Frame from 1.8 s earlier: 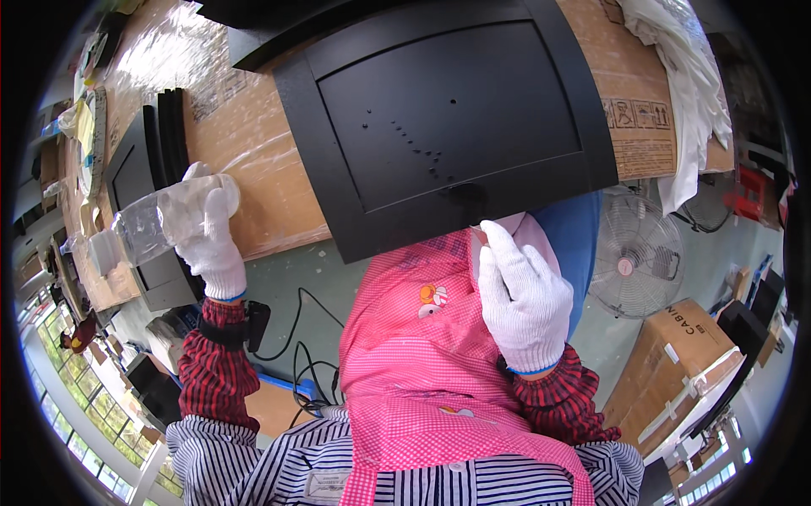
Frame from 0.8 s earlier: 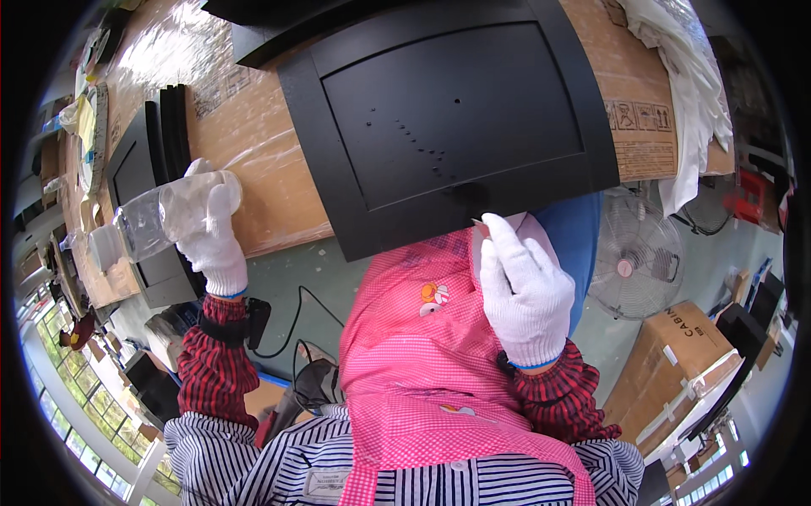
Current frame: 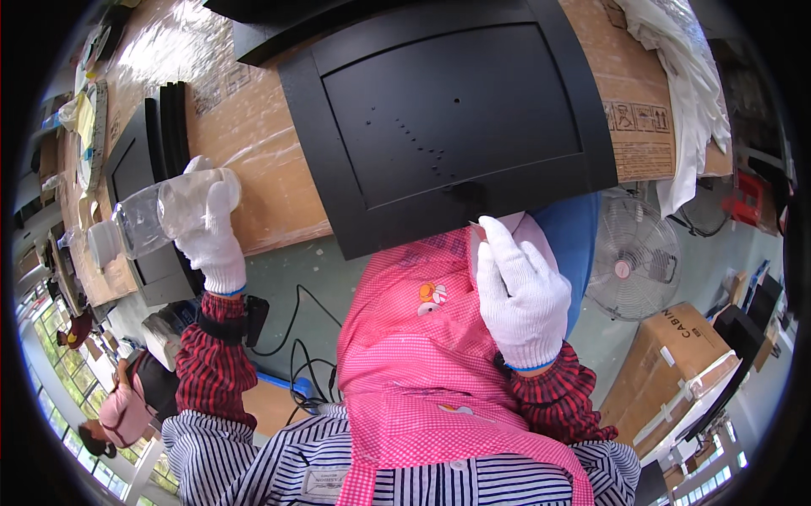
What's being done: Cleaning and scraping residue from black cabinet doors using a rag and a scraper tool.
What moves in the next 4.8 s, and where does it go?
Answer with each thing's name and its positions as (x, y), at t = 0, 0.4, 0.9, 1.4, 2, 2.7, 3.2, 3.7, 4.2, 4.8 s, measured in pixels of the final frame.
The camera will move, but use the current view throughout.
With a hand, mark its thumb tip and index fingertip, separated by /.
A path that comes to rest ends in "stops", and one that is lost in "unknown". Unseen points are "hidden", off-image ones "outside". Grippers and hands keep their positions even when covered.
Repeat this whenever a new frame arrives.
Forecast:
white rag: (686, 85) (686, 85) (686, 85) (686, 85) (686, 85) (686, 85) (650, 120) (465, 76) (487, 151) (574, 143)
black-handled scraper blade: (478, 228) (477, 226) (479, 224) (488, 220) (485, 220) (506, 33) outside stops
left hand: (215, 186)/(195, 169) (215, 187)/(192, 169) (213, 187)/(195, 170) (214, 187)/(197, 170) (215, 186)/(193, 168) (227, 199)/(186, 188) (299, 99)/(268, 70) (313, 83)/(301, 52) stops
right hand: (487, 246)/(488, 212) (487, 246)/(488, 211) (489, 246)/(492, 210) (492, 246)/(491, 215) (486, 244)/(490, 208) outside (655, 97)/(654, 72) (396, 143)/(383, 94) (431, 239)/(436, 189) (534, 165)/(553, 135)

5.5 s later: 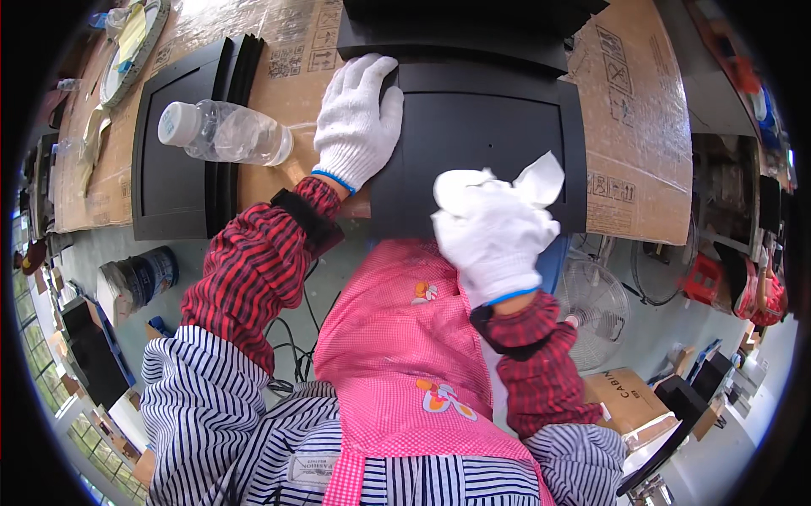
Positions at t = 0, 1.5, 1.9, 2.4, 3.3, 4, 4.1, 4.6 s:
white rag: (501, 196) (497, 193) (475, 174) (459, 179) (592, 223) (549, 200) (487, 203) (655, 205)
left hand: (393, 87)/(389, 58) (391, 89)/(387, 62) (398, 89)/(394, 62) (385, 87)/(384, 62) (385, 86)/(386, 61) (367, 85)/(381, 64) (379, 83)/(394, 62) (377, 85)/(388, 65)
right hand: (447, 209)/(468, 195) (451, 205)/(468, 190) (432, 185)/(448, 158) (427, 205)/(440, 178) (595, 211)/(599, 205) (515, 198)/(527, 179) (426, 205)/(446, 190) (703, 191)/(693, 166)

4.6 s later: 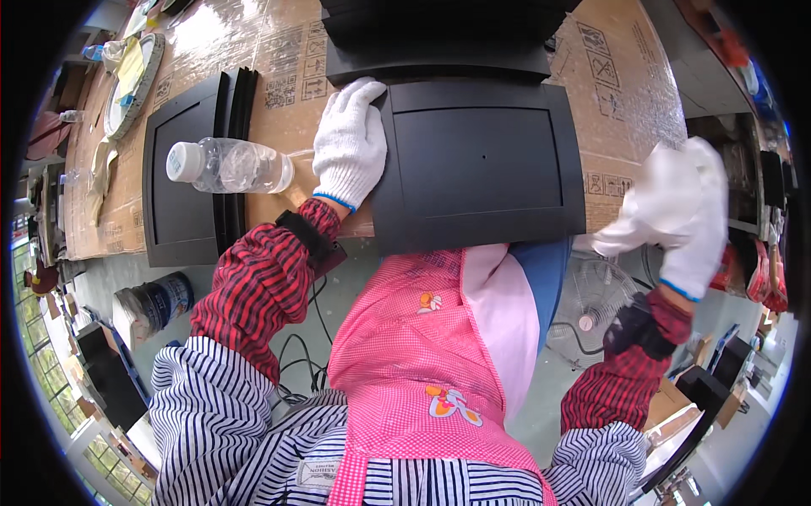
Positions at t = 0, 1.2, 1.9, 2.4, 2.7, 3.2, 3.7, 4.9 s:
black cabinet door: (480, 161) (481, 162) (480, 161) (471, 159) (486, 180) (554, 221) (503, 193) (504, 187)
white rag: (653, 196) (472, 167) (491, 213) (469, 209) (602, 179) (644, 233) (492, 276) (472, 131)
left hand: (369, 109)/(377, 88) (364, 114)/(371, 81) (364, 111)/(373, 81) (352, 111)/(363, 86) (357, 154)/(353, 124) (452, 270)/(473, 229) (394, 161)/(421, 170) (408, 176)/(423, 160)
right hand: (697, 175)/(685, 152) (397, 165)/(404, 144) (448, 234)/(458, 231) (428, 229)/(436, 222) (604, 188)/(615, 180) (660, 220)/(658, 212) (451, 293)/(459, 282) (406, 144)/(418, 132)

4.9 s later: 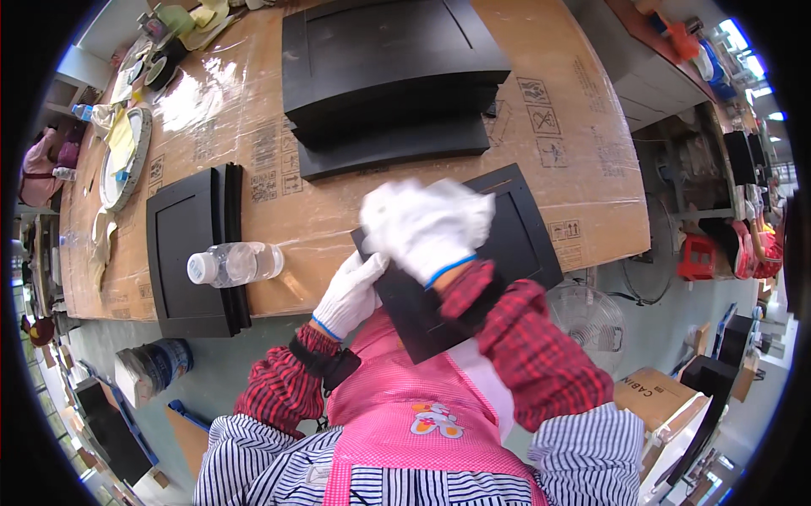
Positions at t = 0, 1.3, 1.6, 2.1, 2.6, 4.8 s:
black cabinet door: (463, 253) (460, 260) (477, 240) (457, 265) (458, 257) (472, 250)
white rag: (431, 209) (546, 203) (397, 215) (441, 195) (524, 159) (454, 282)
left hand: (381, 254)/(393, 237) (388, 258)/(396, 234) (364, 265)/(372, 238) (407, 259)/(413, 219) (408, 255)/(416, 214) (389, 217)/(397, 221)
right hand: (377, 227)/(386, 215) (505, 176)/(518, 172) (399, 200)/(403, 201) (405, 195)/(421, 183) (493, 151)/(512, 145) (418, 298)/(425, 271)

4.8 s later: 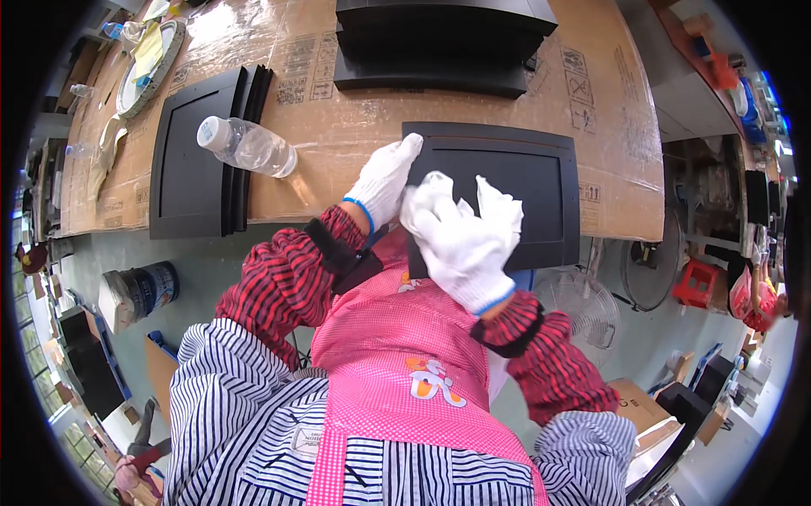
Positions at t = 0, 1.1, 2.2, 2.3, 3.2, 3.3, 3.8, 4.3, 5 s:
black cabinet door: (490, 192) (492, 174) (492, 184) (493, 184) (488, 186) (497, 188) (461, 181) (362, 168) hidden
white rag: (471, 209) (492, 215) (603, 214) (590, 234) (571, 238) (572, 239) (617, 170) stops
black-handled scraper blade: (531, 62) (531, 62) (531, 62) (531, 62) (531, 62) (531, 62) (531, 62) (529, 66) (449, 209)
left hand: (411, 143)/(417, 151) (406, 125)/(409, 138) (402, 127)/(415, 135) (403, 126)/(417, 134) (402, 124)/(405, 128) (406, 117)/(410, 117) (393, 184)/(389, 142) (274, 166)/(253, 112) unknown
right hand: (431, 219)/(443, 192) (426, 215)/(431, 198) (577, 198)/(587, 177) (577, 229)/(588, 208) (571, 229)/(577, 216) (572, 229)/(576, 217) (606, 162)/(614, 159) (529, 67)/(542, 71) (465, 218)/(459, 197)

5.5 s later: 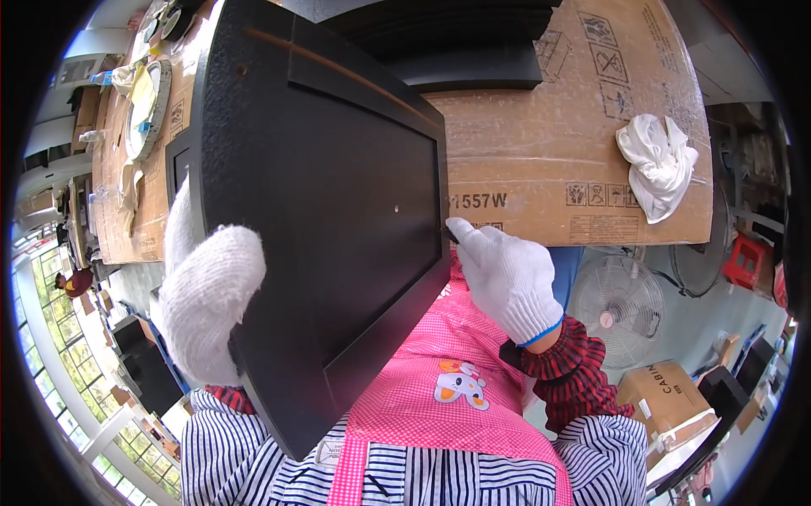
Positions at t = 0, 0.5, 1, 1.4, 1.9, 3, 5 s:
white rag: (656, 164) (656, 164) (656, 164) (656, 164) (656, 164) (656, 164) (586, 168)
black-handled scraper blade: (454, 234) (450, 257) (448, 212) (447, 252) (443, 252) (448, 256) (526, 138)
right hand: (472, 254)/(458, 221) (468, 272)/(456, 245) (462, 227)/(451, 197) (463, 265)/(455, 243) (464, 255)/(449, 242) (461, 271)/(458, 253) (585, 177)/(589, 163)

